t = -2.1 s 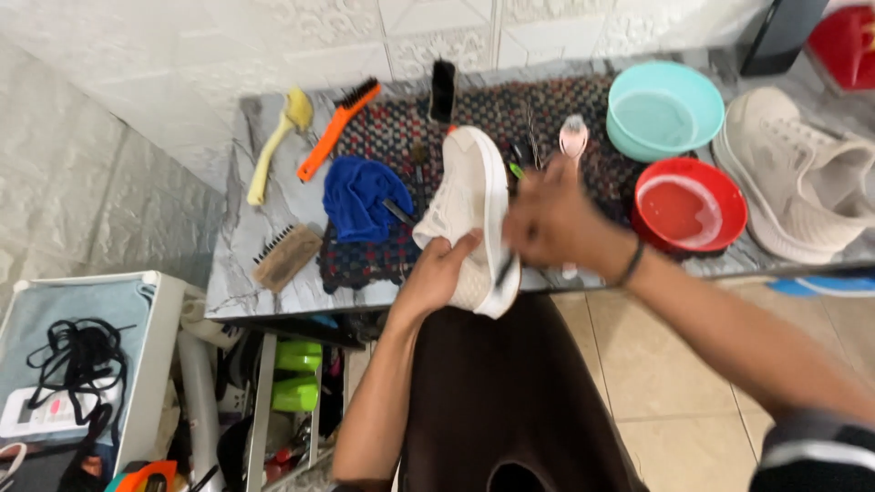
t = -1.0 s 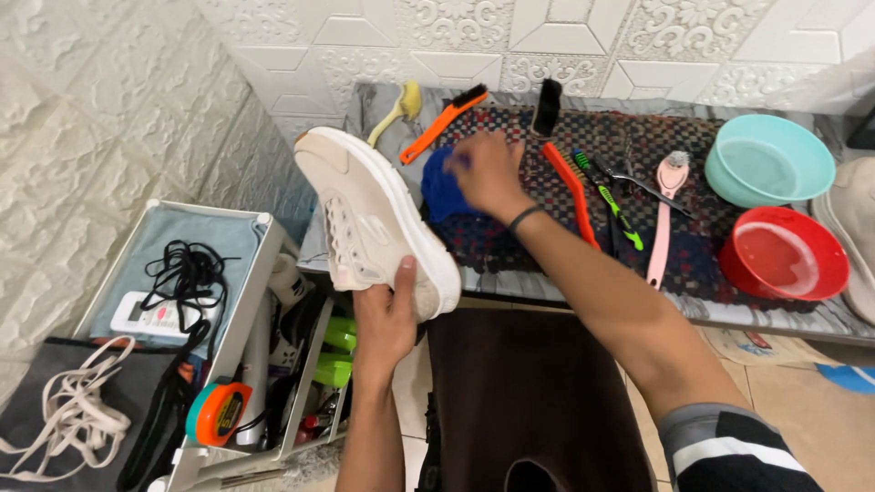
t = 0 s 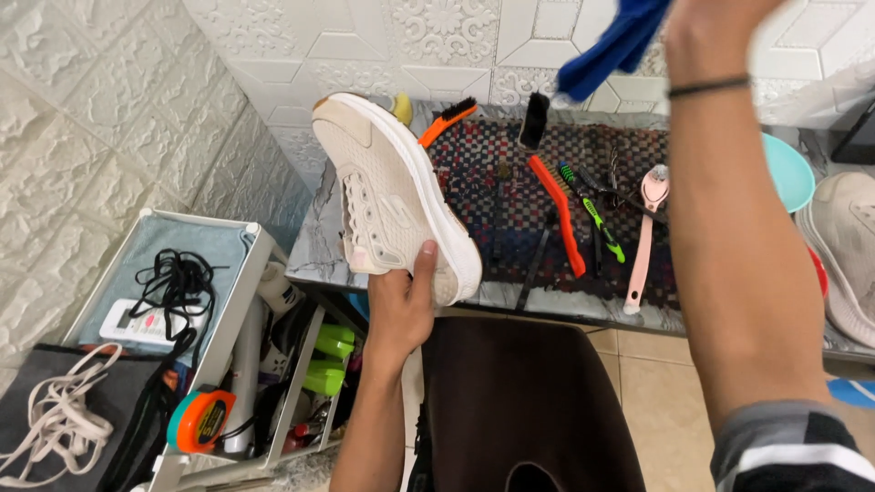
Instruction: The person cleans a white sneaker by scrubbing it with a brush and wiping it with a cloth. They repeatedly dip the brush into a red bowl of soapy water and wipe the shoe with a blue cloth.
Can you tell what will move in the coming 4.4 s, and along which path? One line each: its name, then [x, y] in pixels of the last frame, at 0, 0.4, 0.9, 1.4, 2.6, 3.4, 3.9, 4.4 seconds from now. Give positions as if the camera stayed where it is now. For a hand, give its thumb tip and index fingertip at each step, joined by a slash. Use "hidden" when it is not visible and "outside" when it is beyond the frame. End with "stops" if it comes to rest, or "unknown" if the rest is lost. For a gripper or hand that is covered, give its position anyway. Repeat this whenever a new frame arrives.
white sneaker: [394, 198] [443, 175] [480, 243] [415, 298] [479, 244] [492, 241] stops
blue cloth: [485, 209] [528, 221] [575, 328] [481, 407] [537, 212] stops
left hand: [429, 240]/[415, 209] [495, 247]/[471, 195] [529, 349]/[518, 288] [439, 395]/[438, 340] [505, 283]/[475, 292] [423, 420]/[434, 426] [407, 363]/[414, 361] [399, 346]/[385, 326]

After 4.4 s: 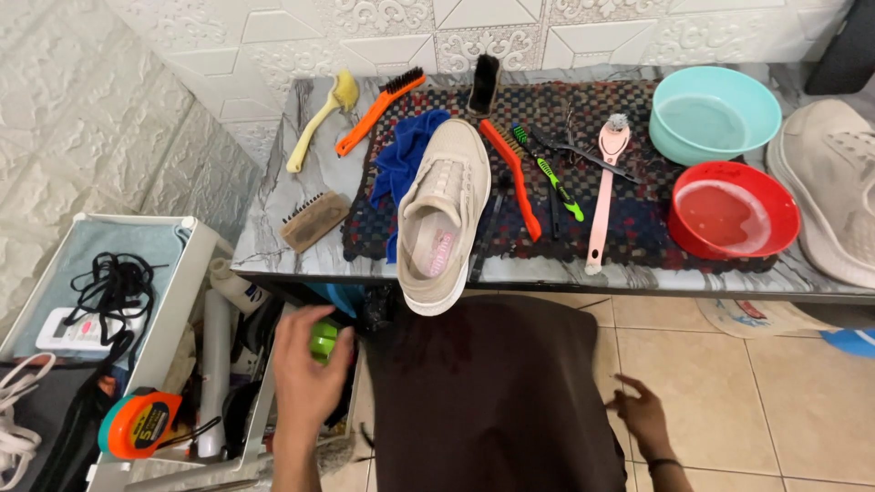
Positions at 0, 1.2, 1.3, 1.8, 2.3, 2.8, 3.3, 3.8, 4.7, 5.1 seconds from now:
white sneaker: [443, 213] [392, 204] [393, 204] [386, 205] [349, 178] [410, 231] [422, 234] [390, 223] [397, 229] [403, 226]
left hand: [348, 333]/[333, 312] [355, 256]/[338, 282] [357, 254]/[346, 282] [364, 247]/[367, 269] [361, 249]/[349, 261] [398, 326]/[401, 283] [405, 316]/[412, 278] [389, 265]/[394, 264] [395, 256]/[393, 267] [405, 257]/[398, 278]
right hand: [617, 392]/[613, 376] [602, 412]/[595, 397] [607, 410]/[597, 396] [612, 392]/[607, 380] [631, 379]/[627, 361] [607, 379]/[604, 364] [611, 382]/[605, 367] [620, 317]/[617, 312] [502, 196]/[512, 196] [571, 152]/[571, 145]

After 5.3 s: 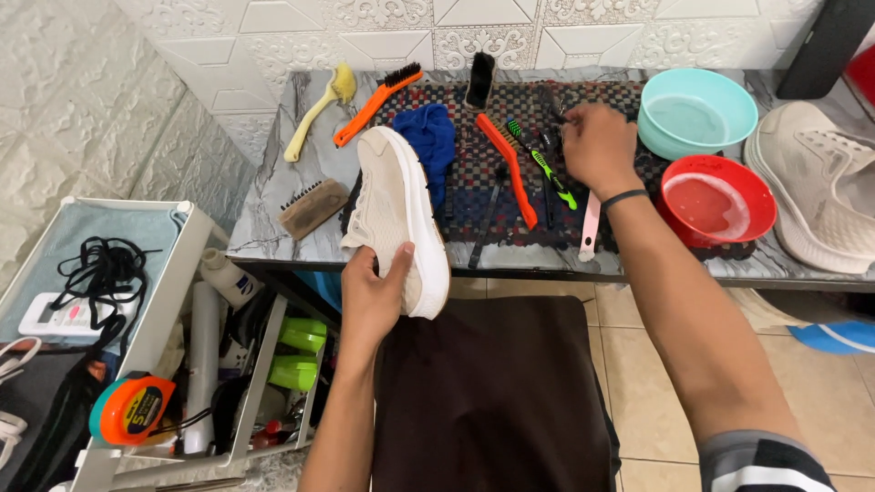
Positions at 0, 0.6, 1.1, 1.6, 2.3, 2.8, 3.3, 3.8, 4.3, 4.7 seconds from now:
white sneaker: [401, 219] [401, 219] [402, 218] [401, 243] [449, 287] [449, 294] [451, 304] [442, 302] [439, 305] [447, 313]
black cleaning brush: [550, 139] [555, 136] [755, 112] [825, 188] [631, 296] [587, 291] [592, 288] [599, 284] [603, 283] [575, 282]
left hand: [404, 245]/[397, 268] [406, 245]/[397, 272] [407, 250]/[380, 284] [413, 292]/[399, 335] [471, 351]/[477, 363] [465, 359]/[460, 382] [459, 360]/[444, 397] [451, 360]/[455, 361] [448, 363]/[450, 376] [449, 369]/[431, 406]
right hand: [568, 127]/[567, 125] [537, 151]/[552, 161] [720, 120]/[710, 110] [745, 204]/[731, 180] [574, 310]/[566, 304] [536, 303]/[525, 298] [537, 301]/[526, 295] [540, 293]/[527, 287] [540, 292]/[527, 285] [523, 303]/[516, 306]

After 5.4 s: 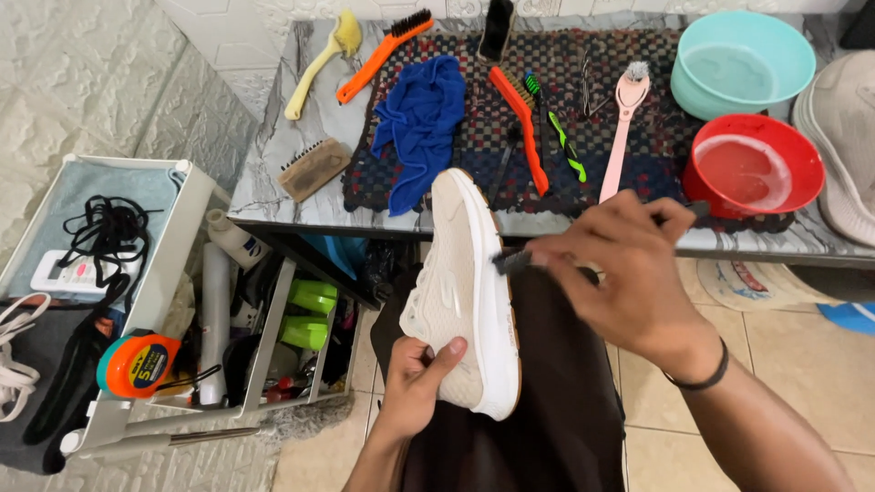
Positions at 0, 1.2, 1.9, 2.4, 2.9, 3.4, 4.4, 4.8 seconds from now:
white sneaker: [465, 294] [465, 289] [447, 279] [417, 266] [370, 267] [326, 253] [250, 221] [301, 209]
blue cloth: [420, 123] [420, 123] [420, 123] [420, 123] [420, 123] [373, 118] [325, 327] [360, 147]
black cleaning brush: [595, 238] [576, 241] [554, 270] [534, 269] [578, 115] [628, 124] stops
left hand: [464, 343]/[411, 377] [469, 347]/[417, 384] [453, 335]/[412, 376] [422, 330]/[418, 294] [374, 328]/[385, 301] [340, 309]/[353, 289] [313, 283]/[317, 263] [339, 252]/[326, 211]
right hand: [536, 267]/[525, 274] [529, 285]/[524, 294] [522, 270]/[517, 272] [501, 266]/[491, 264] [497, 121]/[509, 97] [416, 62]/[410, 63] [367, 259]/[381, 248] [433, 92]/[437, 76]

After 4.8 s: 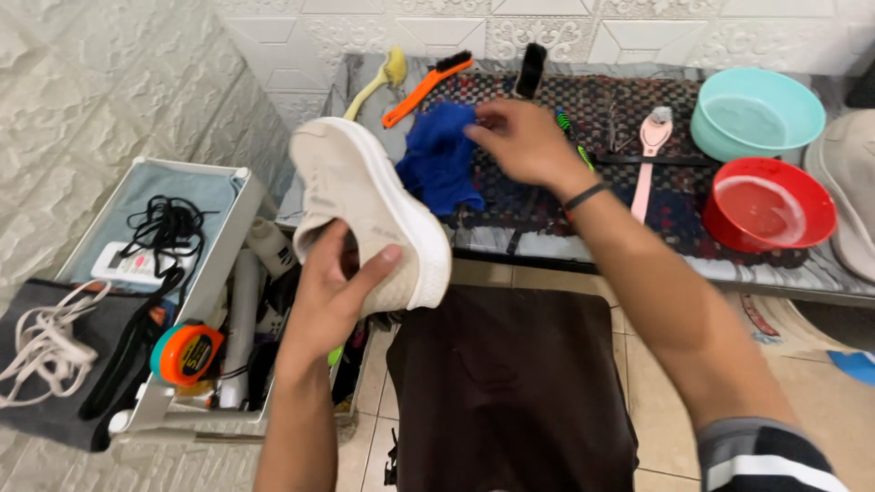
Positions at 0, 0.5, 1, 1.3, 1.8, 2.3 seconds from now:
white sneaker: [369, 212] [445, 162] [449, 167] [393, 246] [460, 329] [476, 342]
blue cloth: [442, 157] [490, 139] stops
thin black toothbrush: [573, 162] [573, 162] [582, 155] [738, 115] [788, 130] hidden
left hand: [402, 251]/[386, 217] [515, 184]/[468, 176] [456, 240]/[458, 217] [387, 288]/[378, 238] [446, 310]/[456, 316] [479, 359]/[444, 389]
right hand: [480, 121]/[482, 107] [612, 174]/[599, 164] [573, 172]/[586, 181] [716, 132]/[731, 113] [810, 163]/[807, 130] unknown

